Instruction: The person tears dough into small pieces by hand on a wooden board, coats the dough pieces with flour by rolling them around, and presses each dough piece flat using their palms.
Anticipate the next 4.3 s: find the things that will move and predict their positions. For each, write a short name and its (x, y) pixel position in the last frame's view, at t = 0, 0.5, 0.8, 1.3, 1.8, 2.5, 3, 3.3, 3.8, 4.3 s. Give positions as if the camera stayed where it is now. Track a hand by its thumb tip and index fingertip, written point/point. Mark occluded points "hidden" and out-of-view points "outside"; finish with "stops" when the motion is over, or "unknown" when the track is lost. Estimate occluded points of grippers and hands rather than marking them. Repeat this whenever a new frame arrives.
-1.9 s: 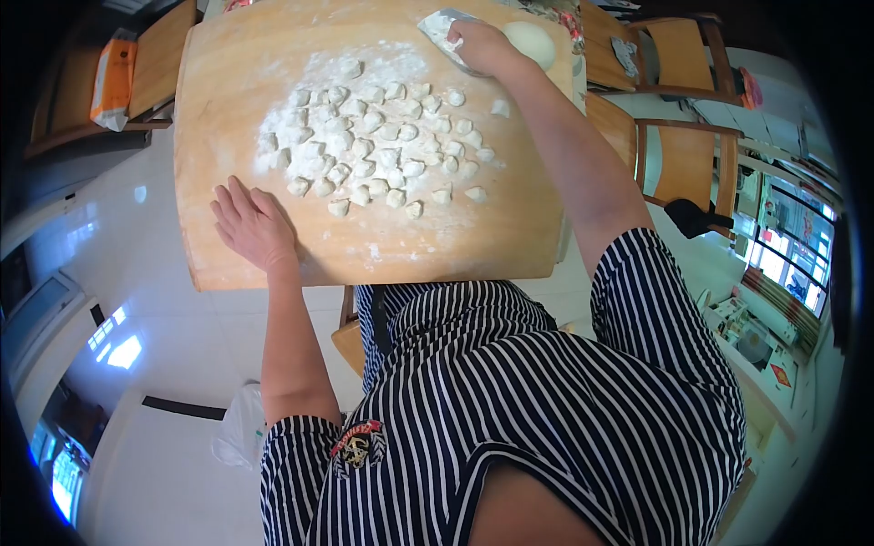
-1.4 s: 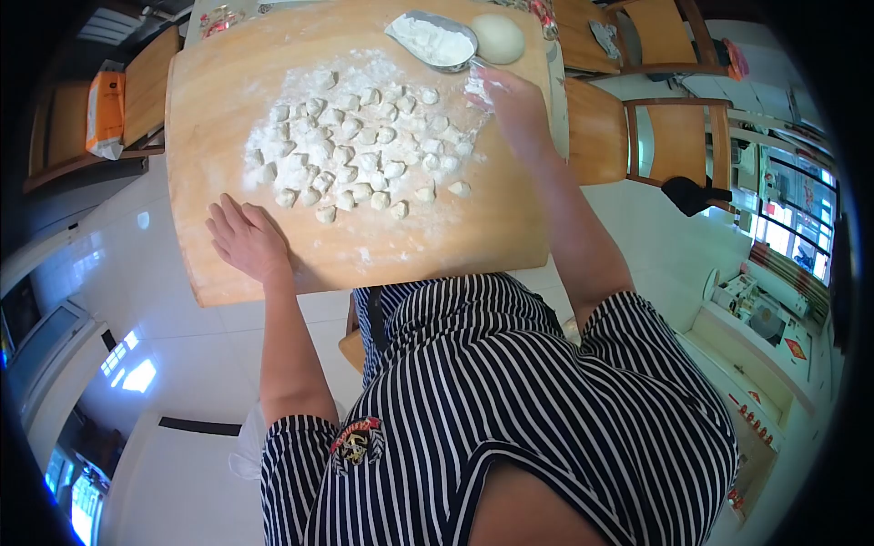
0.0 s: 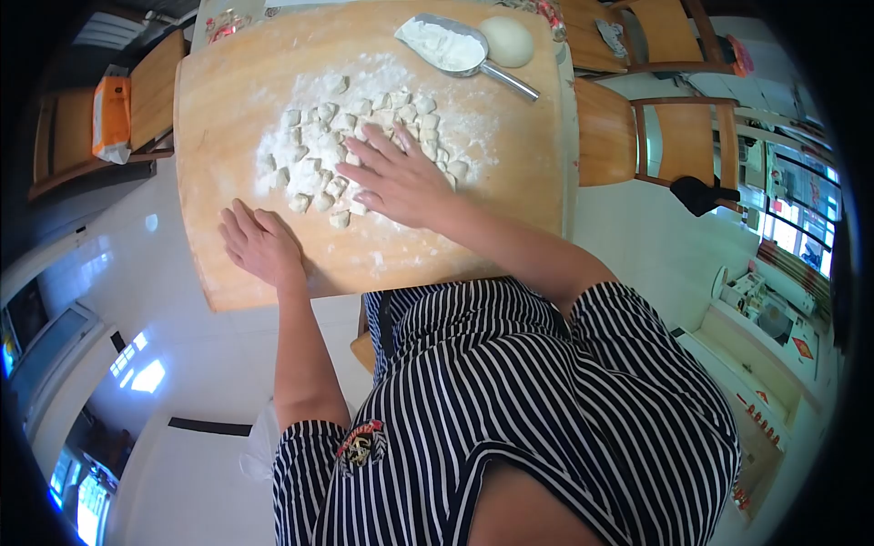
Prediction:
pile of small dough pieces: (362, 150) (359, 145) (359, 150) (360, 150) (350, 141) (363, 149) (373, 157) (359, 152) (371, 165) (380, 162)
left hand: (258, 213)/(235, 203) (257, 212)/(234, 201) (257, 213)/(234, 202) (258, 211)/(235, 201) (247, 189)/(227, 181) (324, 178)/(311, 143) (375, 194)/(371, 154) (315, 132)/(294, 103) (350, 196)/(343, 155) (386, 175)/(381, 133)
right hand: (360, 195)/(341, 161) (336, 166)/(324, 121) (404, 175)/(396, 132) (406, 184)/(398, 140) (348, 220)/(338, 172) (339, 187)/(334, 142) (372, 118)/(384, 77) (347, 221)/(344, 173) (347, 125)/(354, 81) (407, 165)/(415, 125)

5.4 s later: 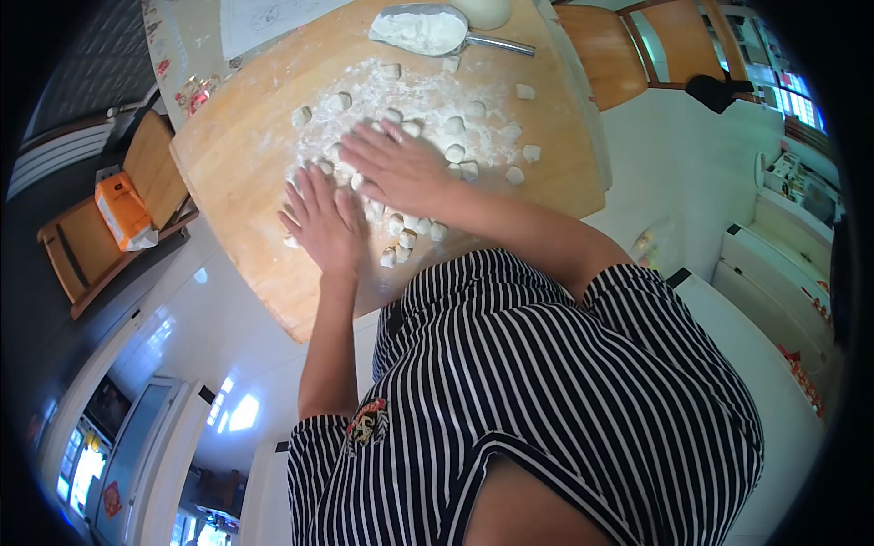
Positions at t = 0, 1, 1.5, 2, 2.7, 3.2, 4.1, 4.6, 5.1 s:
pile of small dough pieces: (389, 177) (392, 173) (378, 183) (389, 186) (403, 181) (391, 186) (379, 178) (381, 181) (374, 188)
left hand: (345, 191)/(317, 165) (395, 148)/(374, 115) (329, 197)/(302, 174) (319, 205)/(290, 186) (394, 90)/(397, 69) (370, 150)/(355, 119) (406, 184)/(388, 148) (371, 139)/(347, 108) (356, 196)/(330, 164)
right hand: (358, 188)/(341, 147) (425, 190)/(406, 161) (364, 202)/(342, 169) (490, 138)/(496, 105) (382, 79)/(379, 64) (370, 156)/(359, 117) (415, 181)/(397, 138) (379, 152)/(363, 115) (342, 199)/(313, 170)

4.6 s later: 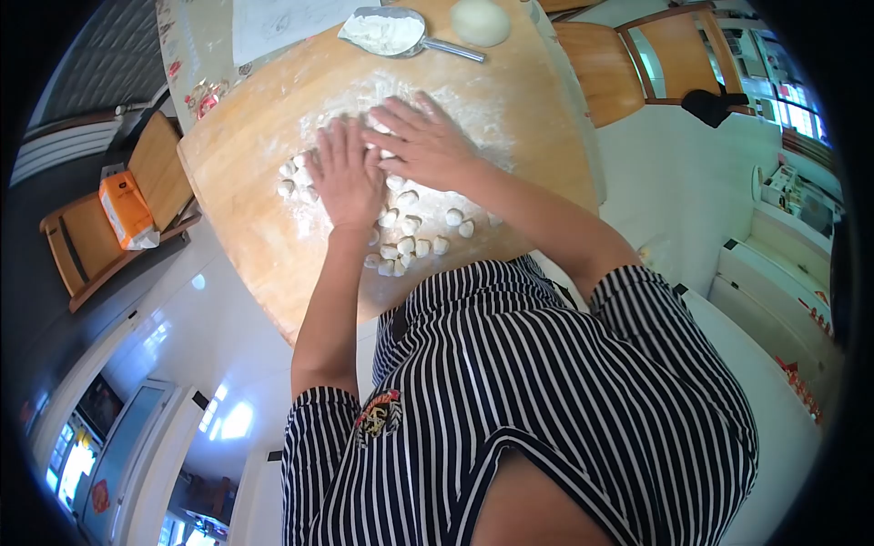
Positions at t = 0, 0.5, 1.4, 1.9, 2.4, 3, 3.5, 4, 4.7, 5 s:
pile of small dough pieces: (382, 191) (375, 198) (375, 190) (370, 172) (372, 166) (374, 161) (374, 154) (372, 151) (377, 147) (375, 158)
left hand: (374, 150)/(352, 119) (358, 205)/(333, 173) (385, 218)/(368, 185) (382, 180)/(356, 148) (368, 206)/(345, 177) (404, 241)/(392, 207) (421, 210)/(406, 175) (384, 160)/(361, 130) (372, 137)/(349, 108) (420, 201)/(411, 167)
right hand: (381, 163)/(367, 126) (344, 206)/(317, 178) (393, 183)/(369, 156) (372, 176)/(357, 135) (377, 213)/(355, 184) (430, 235)/(403, 214) (431, 184)/(410, 157) (396, 188)/(379, 161) (407, 215)/(388, 179) (416, 142)/(410, 106)

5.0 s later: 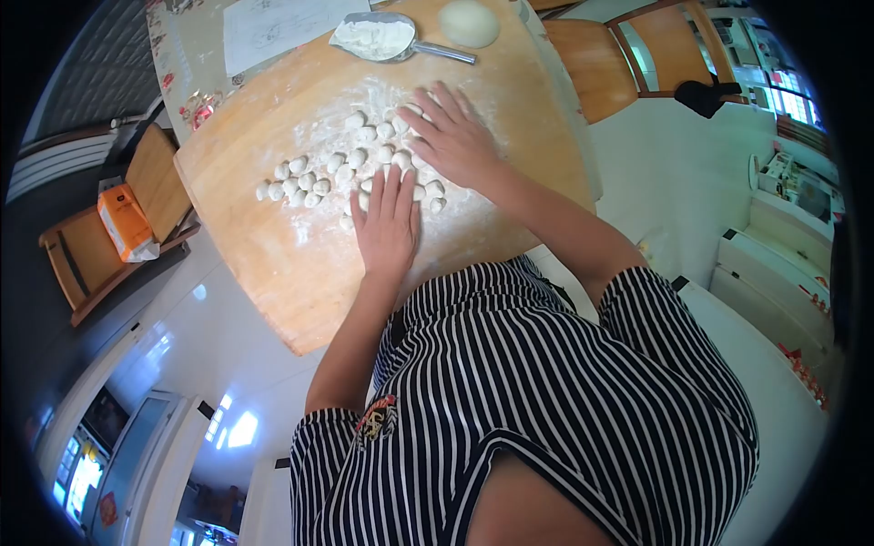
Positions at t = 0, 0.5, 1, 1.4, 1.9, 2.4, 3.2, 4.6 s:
pile of small dough pieces: (371, 164) (380, 163) (375, 161) (370, 168) (379, 180) (372, 173) (389, 194) (385, 162)
left hand: (418, 204)/(407, 171) (343, 161)/(321, 136) (389, 226)/(370, 193) (400, 156)/(383, 128) (358, 176)/(334, 145) (384, 219)/(361, 188) (366, 170)/(357, 138) (411, 200)/(394, 161)
right hand: (411, 146)/(404, 110) (373, 213)/(360, 177) (395, 231)/(369, 206) (411, 161)/(394, 128) (359, 188)/(333, 158) (391, 227)/(367, 195) (369, 162)/(361, 126) (415, 203)/(398, 177)

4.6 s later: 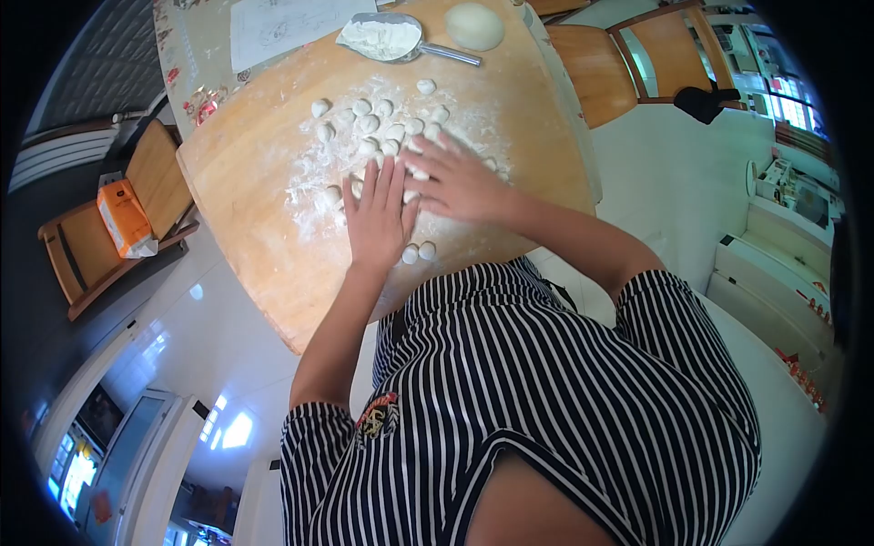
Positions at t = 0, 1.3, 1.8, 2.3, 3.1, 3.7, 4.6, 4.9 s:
pile of small dough pieces: (389, 161) (380, 169) (379, 156) (380, 152) (376, 154) (380, 143) (386, 140) (378, 157)
left hand: (413, 200)/(398, 160) (391, 195)/(375, 161) (370, 199)/(355, 169) (398, 222)/(379, 189) (411, 238)/(400, 205) (414, 176)/(389, 142) (418, 190)/(406, 153) (374, 237)/(354, 205)
right hand: (418, 202)/(401, 176) (407, 171)/(385, 147) (376, 213)/(345, 181) (365, 187)/(347, 157) (373, 159)/(359, 128) (427, 168)/(411, 134) (437, 181)/(420, 150) (393, 244)/(365, 223)

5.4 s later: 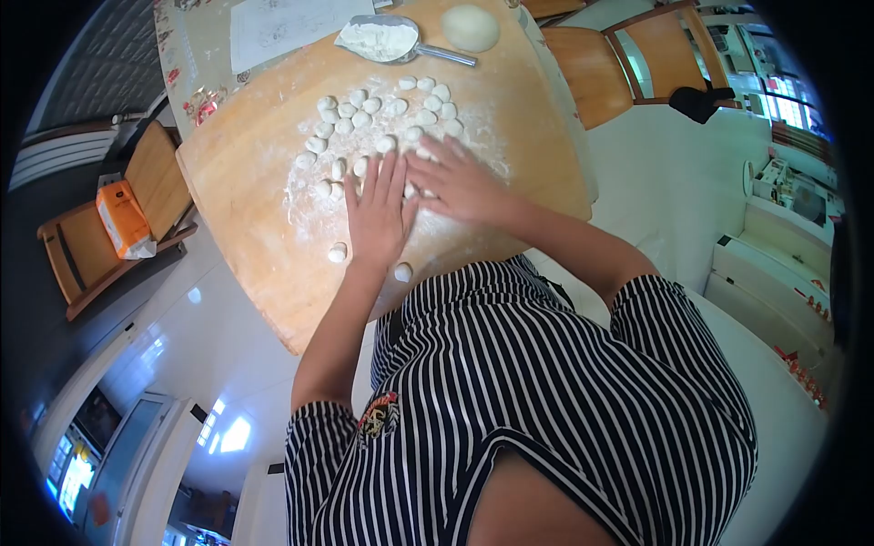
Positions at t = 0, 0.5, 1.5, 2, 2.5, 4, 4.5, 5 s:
pile of small dough pieces: (382, 147) (379, 152) (383, 152) (375, 153) (381, 160) (363, 170) (353, 170) (353, 176)
left hand: (417, 196)/(403, 157) (360, 168)/(334, 141) (419, 227)/(398, 190) (368, 191)/(348, 164) (406, 263)/(400, 231) (403, 229)/(389, 194) (372, 245)/(371, 223) (366, 244)/(364, 223)
right hand: (417, 199)/(404, 166) (369, 179)/(351, 150) (417, 203)/(393, 183) (364, 178)/(341, 151) (403, 247)/(373, 222) (415, 101)/(416, 78) (441, 150)/(434, 127) (445, 163)/(438, 138)

